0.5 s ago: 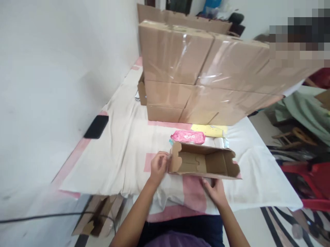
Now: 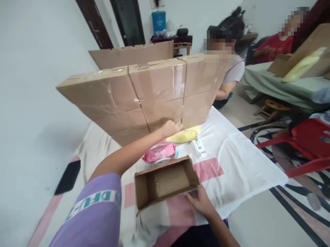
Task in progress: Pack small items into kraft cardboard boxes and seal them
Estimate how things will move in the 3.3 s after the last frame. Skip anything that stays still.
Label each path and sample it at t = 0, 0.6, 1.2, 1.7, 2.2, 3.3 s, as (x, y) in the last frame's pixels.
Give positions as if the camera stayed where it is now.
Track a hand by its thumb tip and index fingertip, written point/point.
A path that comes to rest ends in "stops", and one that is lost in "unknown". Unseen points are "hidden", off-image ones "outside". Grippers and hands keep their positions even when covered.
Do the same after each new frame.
small kraft cardboard box: (167, 183) (162, 184) (164, 182) (169, 194) (176, 170) (162, 185)
pink and white soft packet: (160, 153) (160, 153) (142, 139) (166, 193) (164, 197) (163, 188)
left hand: (182, 130)/(179, 128) (170, 152)/(174, 139) (144, 142)/(132, 120) (150, 217)/(161, 158) (165, 212)/(173, 158) (165, 192)/(180, 172)

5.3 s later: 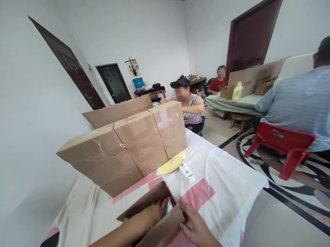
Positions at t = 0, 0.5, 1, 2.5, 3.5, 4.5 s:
small kraft cardboard box: (154, 220) (159, 211) (155, 225) (152, 226) (149, 225) (152, 222)
pink and white soft packet: (166, 208) (156, 216) (156, 216) (156, 216) (156, 216) hidden
left hand: (163, 217)/(167, 200) (138, 224)/(142, 215) outside/(138, 238) (126, 245)/(117, 227) (126, 244)/(117, 223) (151, 245)/(145, 216)
right hand: (182, 226)/(178, 206) (179, 227)/(175, 207) (184, 219)/(180, 204) (176, 213)/(173, 193) (174, 211)/(161, 190) (188, 170)/(190, 175)

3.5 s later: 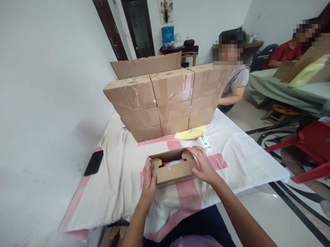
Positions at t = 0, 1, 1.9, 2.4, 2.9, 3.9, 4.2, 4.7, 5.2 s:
left hand: (154, 172)/(148, 159) (170, 179)/(169, 162) (169, 179)/(169, 162) (169, 179)/(169, 162) stops
right hand: (193, 166)/(188, 149) (208, 143)/(209, 147) (206, 144)/(207, 146) (207, 146)/(208, 149) (207, 150)/(208, 153) (213, 159)/(208, 151) (214, 158)/(208, 150) (210, 152)/(213, 153) (211, 151)/(211, 154)

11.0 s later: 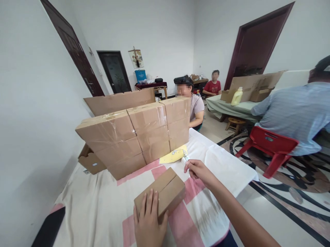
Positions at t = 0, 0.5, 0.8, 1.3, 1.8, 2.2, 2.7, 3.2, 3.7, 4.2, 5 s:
strip of clear tape: (185, 161) (169, 178) (165, 185) (161, 187) (158, 187) (159, 189) (158, 189) (160, 189) stops
right hand: (184, 163)/(186, 171) (169, 176)/(173, 181) (166, 183)/(169, 188) (159, 188)/(164, 191) (159, 190)/(161, 193) (161, 191)/(162, 192) (160, 190)/(165, 194) (166, 198)/(166, 196) (176, 209)/(172, 201) (178, 151)/(177, 150) (182, 156)/(182, 158)

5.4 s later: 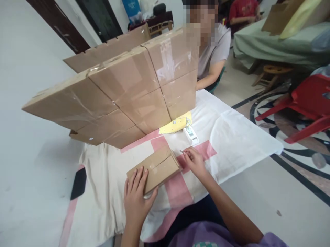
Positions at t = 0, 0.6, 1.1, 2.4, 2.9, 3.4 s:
small kraft cardboard box: (154, 170) (156, 168) (156, 168) (173, 173) (238, 124) (203, 94)
right hand: (185, 152)/(183, 154) (181, 161)/(177, 162) (183, 161)/(180, 147) (196, 191)/(192, 163) (235, 135)/(256, 126) (182, 108)/(196, 94)

